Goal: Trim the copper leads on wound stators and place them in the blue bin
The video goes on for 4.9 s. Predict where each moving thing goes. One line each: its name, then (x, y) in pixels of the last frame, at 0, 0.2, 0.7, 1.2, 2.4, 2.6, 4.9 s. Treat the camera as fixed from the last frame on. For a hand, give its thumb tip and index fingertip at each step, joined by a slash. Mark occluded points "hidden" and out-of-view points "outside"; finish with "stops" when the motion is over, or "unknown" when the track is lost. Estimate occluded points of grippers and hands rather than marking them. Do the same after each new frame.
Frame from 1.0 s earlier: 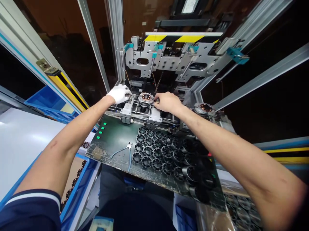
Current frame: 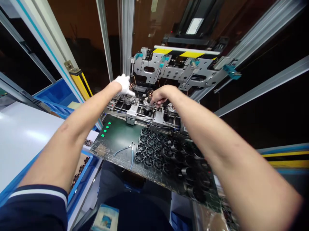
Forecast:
copper-wound stator: (131, 87) (121, 109) (109, 138) stops
copper-wound stator: (143, 105) (138, 107) (120, 136) stops
copper-wound stator: (176, 108) (176, 108) (176, 108) hidden (185, 95) (130, 130) (113, 129)
copper-wound stator: (205, 115) (205, 115) (205, 115) (205, 115) (215, 104) (151, 138) (122, 132)
unwound steel stator core: (148, 160) (148, 160) (148, 160) (148, 160) (148, 160) (148, 160) (169, 108)
left hand: (136, 98)/(128, 84) (121, 118)/(116, 112) (116, 128)/(116, 123) (187, 114)/(188, 107) (187, 106)/(174, 96) (125, 143)/(118, 137) unknown

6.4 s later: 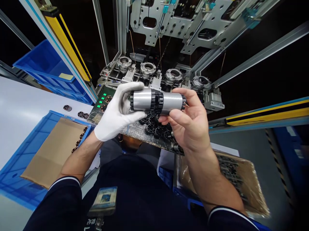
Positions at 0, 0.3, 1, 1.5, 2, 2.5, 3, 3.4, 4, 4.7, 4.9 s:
unwound steel stator core: (143, 100) (146, 100) (138, 82) (124, 54) (126, 54) (125, 54) (126, 56) (127, 59) stops
unwound steel stator core: (172, 103) (169, 105) (159, 88) (152, 61) (151, 63) (151, 63) (148, 67) stops
unwound steel stator core: (137, 115) (137, 115) (137, 115) (137, 115) (137, 115) (137, 115) (137, 115) (137, 115) (137, 115) (159, 76) (160, 72)
unwound steel stator core: (145, 118) (145, 118) (145, 118) (145, 118) (145, 118) (145, 118) (145, 118) (145, 118) (165, 105) (196, 85) (202, 80)
left hand: (149, 114)/(143, 89) (151, 119)/(146, 88) (143, 94)/(142, 79) (129, 65)/(125, 50) (139, 56)/(130, 50) (133, 63)/(132, 51) (121, 68)/(128, 57) (130, 78)/(128, 59) (135, 122)/(136, 120) (164, 82)/(164, 69) (165, 83)/(162, 72)
right hand: (167, 111)/(172, 93) (164, 114)/(171, 96) (155, 95)/(163, 80) (151, 67)/(152, 55) (148, 70)/(149, 59) (150, 70)/(152, 59) (141, 80)/(143, 65) (144, 73)/(143, 64) (144, 122)/(143, 123) (191, 86)/(199, 78) (189, 87)/(198, 80)

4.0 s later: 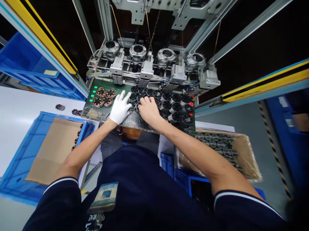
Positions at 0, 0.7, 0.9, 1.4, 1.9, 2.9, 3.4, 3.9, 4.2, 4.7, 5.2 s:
unwound steel stator core: (131, 105) (150, 59) (150, 54) (157, 42) (150, 60) (183, 85) (178, 89) (184, 76) (185, 30) (172, 47) (172, 47)
unwound steel stator core: (159, 91) (189, 64) (195, 58) (198, 61) (189, 63) (211, 88) (201, 92) (212, 77) (224, 33) (205, 52) (201, 55)
left hand: (130, 112)/(131, 110) (155, 64)/(154, 50) (157, 66)/(152, 53) (166, 53)/(166, 28) (156, 67)/(152, 54) (188, 108)/(188, 73) (182, 106)/(181, 79) (185, 87)/(189, 62) (177, 49)/(193, 21) (167, 57)/(172, 40) (165, 61)/(174, 40)
right hand: (139, 111)/(139, 112) (184, 65)/(192, 55) (182, 67)/(191, 57) (195, 64)/(201, 54) (181, 69)/(189, 58) (198, 107)/(218, 71) (209, 97)/(208, 87) (218, 81)/(221, 60) (212, 45)/(226, 24) (202, 54)/(209, 45) (195, 65)/(202, 48)

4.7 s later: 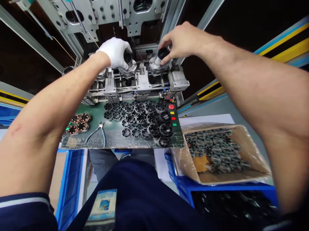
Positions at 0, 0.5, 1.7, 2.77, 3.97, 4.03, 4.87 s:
copper-wound stator: (72, 129) (72, 129) (72, 129) (48, 147) (119, 181) (117, 179) (115, 169)
unwound steel stator core: (127, 59) (129, 59) (124, 67) (124, 67) hidden hidden hidden
unwound steel stator core: (162, 56) (160, 59) hidden (155, 63) hidden hidden hidden
left hand: (126, 70)/(126, 53) (126, 74)/(129, 52) (87, 79)/(88, 58) (62, 139)/(59, 133) (129, 197)/(124, 177) (126, 195)/(122, 176) (115, 173)/(123, 166)
right hand: (157, 60)/(163, 49) (157, 70)/(160, 51) (124, 73)/(122, 58) (171, 127)/(175, 122) (126, 200)/(124, 202) (127, 192)/(125, 196) (124, 181)/(129, 189)

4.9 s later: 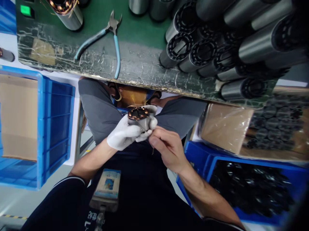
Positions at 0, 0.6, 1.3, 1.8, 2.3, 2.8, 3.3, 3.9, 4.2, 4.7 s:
copper-wound stator: (139, 117) (124, 109) (133, 136) (136, 131) (139, 137) (148, 145) (156, 150) (156, 143) (142, 119) (146, 52)
left hand: (145, 123)/(153, 116) (144, 115)/(136, 109) (147, 141)/(142, 125) (139, 129)/(141, 124) (152, 144)/(149, 129) (155, 153)/(150, 137) (160, 146)/(158, 141) (157, 145)/(157, 140) (148, 131)/(151, 108) (100, 42)/(70, 8)
right hand: (149, 138)/(155, 151) (144, 157)/(156, 169) (155, 115)/(158, 119) (155, 126)/(146, 115) (155, 139)/(165, 149) (154, 143)/(165, 152) (162, 156)/(168, 164) (168, 160)/(176, 158) (177, 134)/(176, 120) (153, 150)/(144, 142)

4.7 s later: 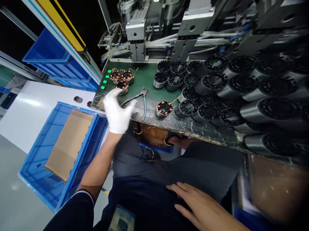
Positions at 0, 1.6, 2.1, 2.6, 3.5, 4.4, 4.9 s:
copper-wound stator: (122, 87) (149, 148) (163, 160) (164, 162) (165, 166) (156, 167) (160, 182)
left hand: (137, 102)/(126, 90) (172, 172)/(160, 149) (173, 175)/(170, 149) unknown
right hand: (177, 203)/(166, 188) (182, 175)/(176, 180) (172, 166)/(175, 183) (176, 178)/(171, 191) (175, 163)/(169, 160) (177, 171)/(170, 170) (173, 177)/(185, 191)

